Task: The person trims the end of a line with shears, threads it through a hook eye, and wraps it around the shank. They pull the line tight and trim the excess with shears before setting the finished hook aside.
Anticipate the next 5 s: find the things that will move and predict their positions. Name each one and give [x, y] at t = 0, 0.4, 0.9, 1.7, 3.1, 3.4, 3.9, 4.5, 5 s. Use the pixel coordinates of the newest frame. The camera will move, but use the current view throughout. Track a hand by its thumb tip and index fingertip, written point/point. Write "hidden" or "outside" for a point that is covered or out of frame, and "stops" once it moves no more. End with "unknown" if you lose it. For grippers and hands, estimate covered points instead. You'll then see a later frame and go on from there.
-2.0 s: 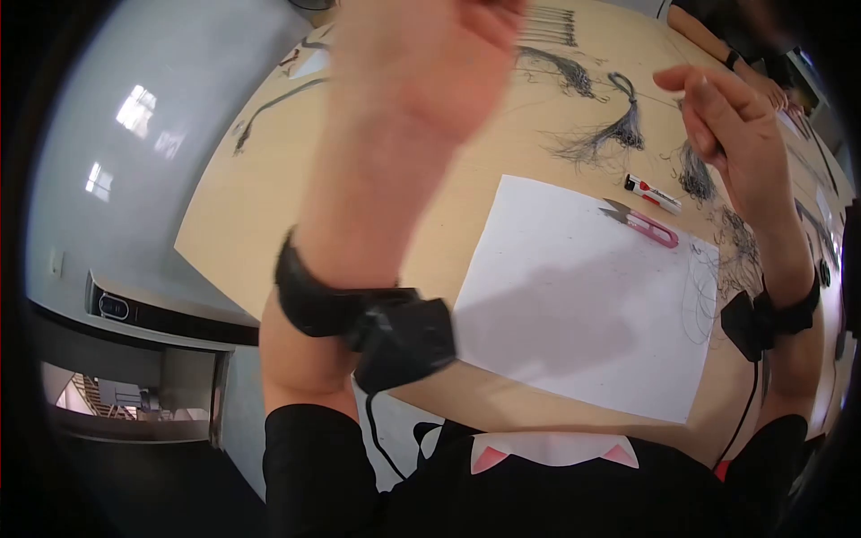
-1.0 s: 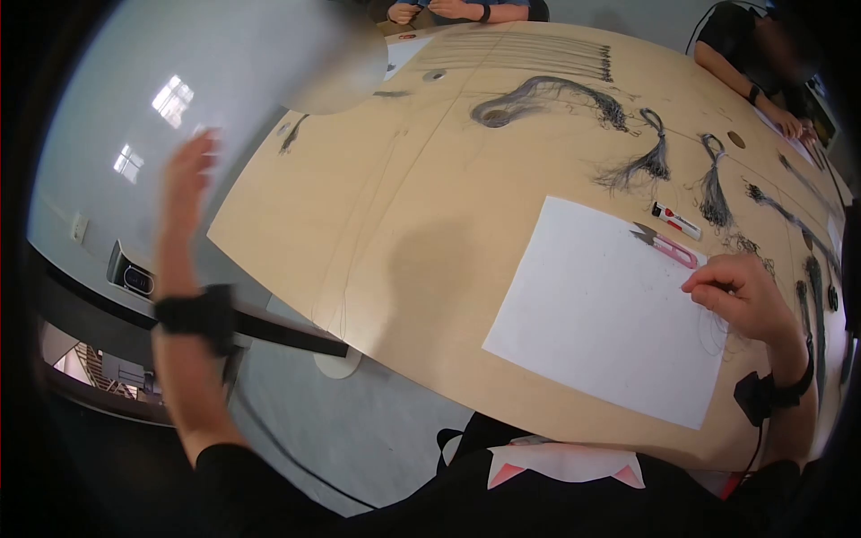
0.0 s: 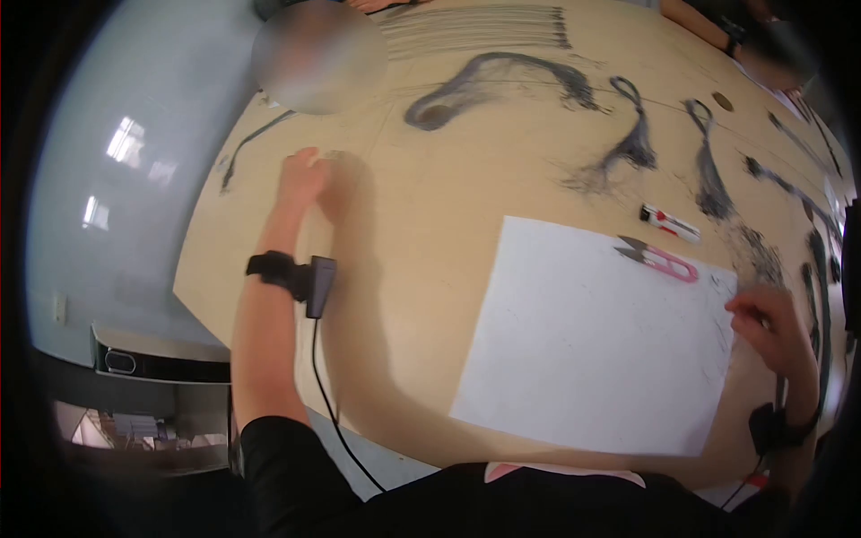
fishing hook with thin line: hidden hidden hidden hidden hidden hidden [736, 245] [735, 236] [723, 229]
left hand: [315, 158]/[310, 150] [311, 122]/[315, 84] [721, 242]/[741, 189] [679, 241]/[695, 212] [676, 259]/[694, 229] [676, 249]/[687, 211] [722, 246]/[736, 238] [688, 223]/[731, 218] [705, 241]/[717, 180]
right hand: [741, 320]/[740, 308] [823, 244]/[819, 235] [796, 250]/[797, 245] [786, 238]/[785, 244] [785, 216]/[788, 224] [792, 187]/[791, 194] [746, 256]/[781, 250] [761, 262]/[736, 253] [734, 260]/[742, 255]

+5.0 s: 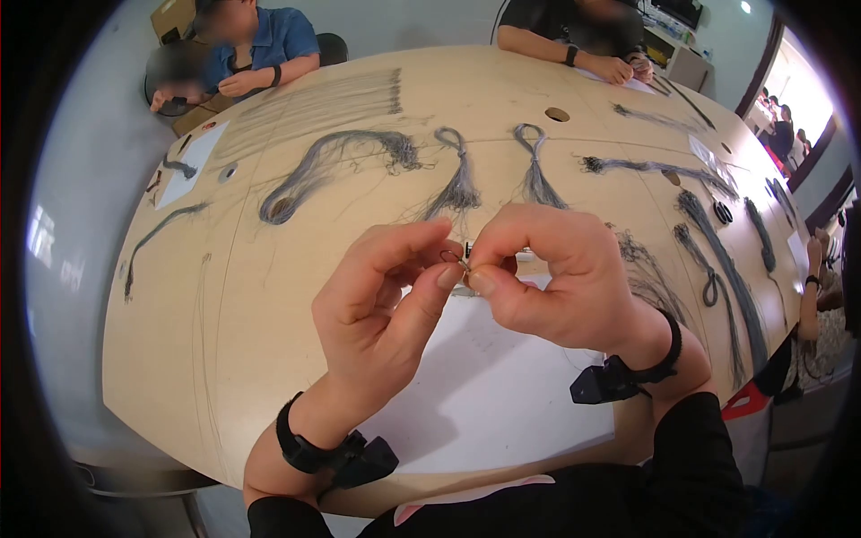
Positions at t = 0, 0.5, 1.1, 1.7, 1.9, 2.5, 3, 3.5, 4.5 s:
fishing hook with thin line: [460, 262] [459, 251] [462, 251] [459, 251] [462, 259] [477, 279] [468, 266] [472, 269] [465, 264]
left hand: [451, 277]/[440, 226] [443, 272]/[440, 237] [473, 270]/[468, 235] [455, 272]/[467, 267] [461, 280]/[469, 271] [470, 293]/[474, 290] [466, 286]/[474, 282] [470, 285]/[472, 283] [457, 278]/[471, 281]
right hand: [480, 283]/[490, 275] [493, 266]/[495, 254] [491, 256]/[492, 250] [499, 253]/[488, 247] [496, 265]/[487, 255] [502, 266]/[499, 264] [506, 271]/[495, 259] [491, 271]/[496, 264] [502, 266]/[494, 253]

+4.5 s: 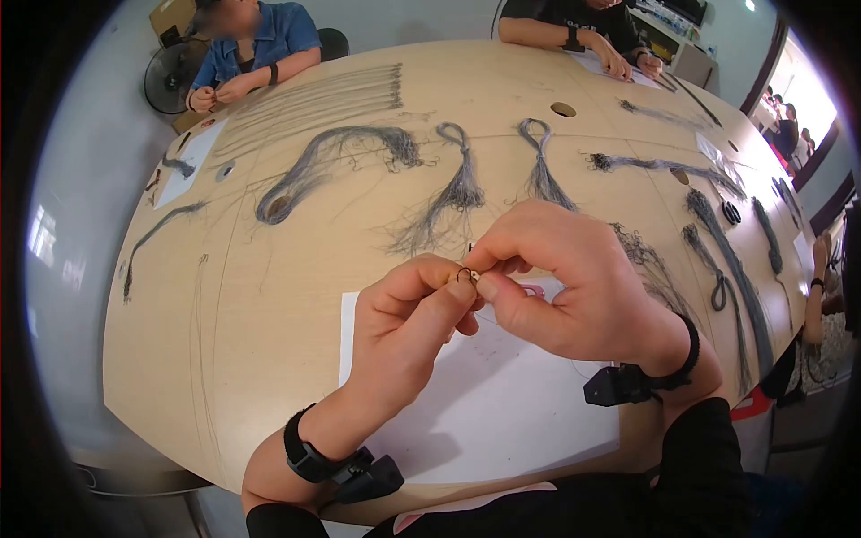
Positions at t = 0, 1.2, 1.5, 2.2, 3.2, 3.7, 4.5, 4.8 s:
fishing hook with thin line: [465, 274] [470, 274] [476, 282] [475, 276] [474, 279] [461, 274] [468, 279] [439, 248]
left hand: [458, 289]/[473, 293] [466, 291]/[482, 295] [474, 293]/[487, 305] [477, 292]/[490, 302] [473, 297]/[478, 295] [463, 293]/[471, 295] [470, 296]/[476, 294] [438, 263]/[454, 258]
right hand: [507, 277]/[498, 264] [501, 282]/[509, 276] [502, 279]/[505, 277] [499, 276]/[501, 269] [499, 282]/[507, 274] [509, 268]/[505, 261] [503, 274]/[495, 269] [488, 266]/[478, 239]

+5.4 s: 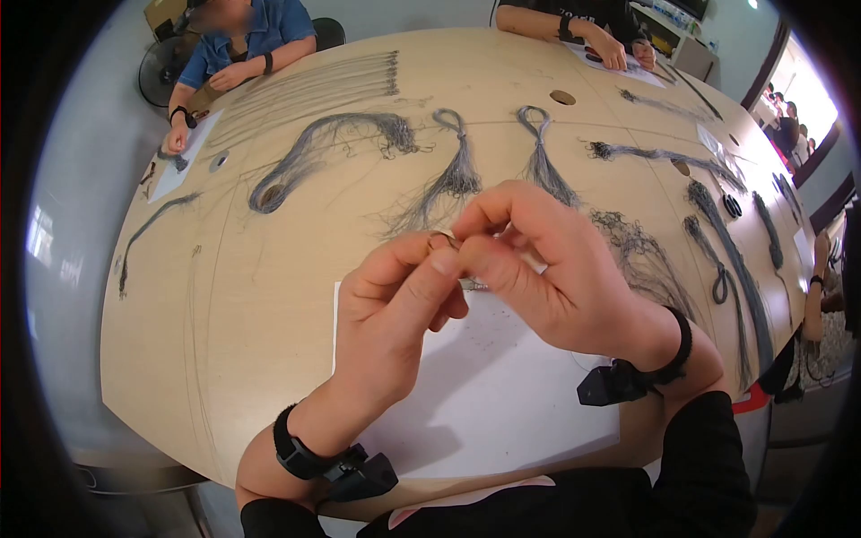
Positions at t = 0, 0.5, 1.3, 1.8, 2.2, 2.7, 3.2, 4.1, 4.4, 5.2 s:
pink thread shears: [476, 282] [476, 282] [480, 280] [472, 284] [465, 217] [518, 232] [527, 231] [556, 234] [534, 233] [462, 263]
fishing hook with thin line: [440, 238] [357, 195] [405, 235] [426, 236] [442, 244] [469, 261] [467, 259] [473, 266] [478, 260] [434, 246]
left hand: [445, 261]/[462, 252] [360, 213]/[388, 209] [405, 244]/[414, 271] [425, 256]/[442, 252] [439, 255]/[449, 274] [464, 276]/[475, 285] [462, 282]/[476, 281] [464, 293]/[480, 285] [479, 288]/[486, 283] [431, 267]/[445, 252]
right hand: [474, 264]/[472, 235] [480, 286]/[474, 260] [502, 278]/[506, 262] [492, 286]/[497, 272] [485, 241]/[491, 243] [487, 261]/[480, 252] [498, 264]/[488, 224] [523, 260]/[512, 217] [502, 258]/[493, 221] [466, 310]/[451, 206]

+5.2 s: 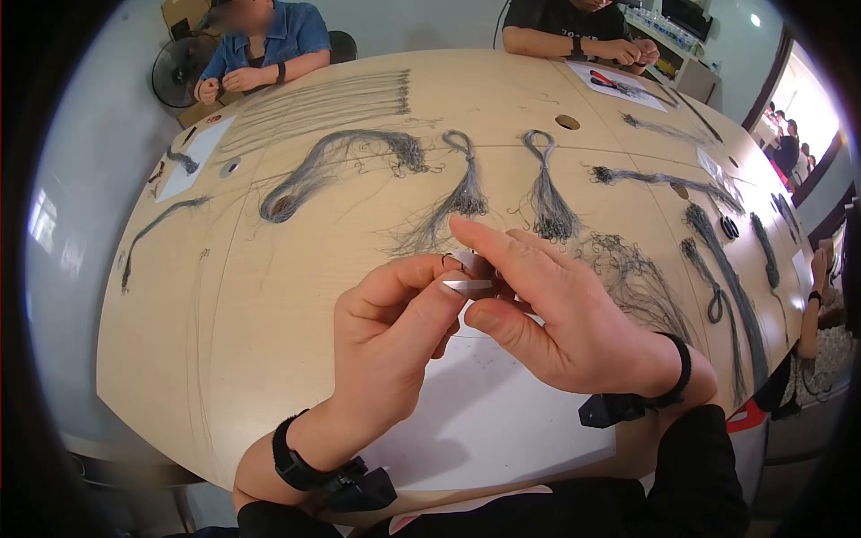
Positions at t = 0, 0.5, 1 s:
pink thread shears: [478, 276] [546, 270] [538, 327]
fishing hook with thin line: [451, 261] [466, 267] [468, 270]
right hand: [478, 318]/[468, 225] [498, 300]/[488, 230] [498, 305]/[491, 263]

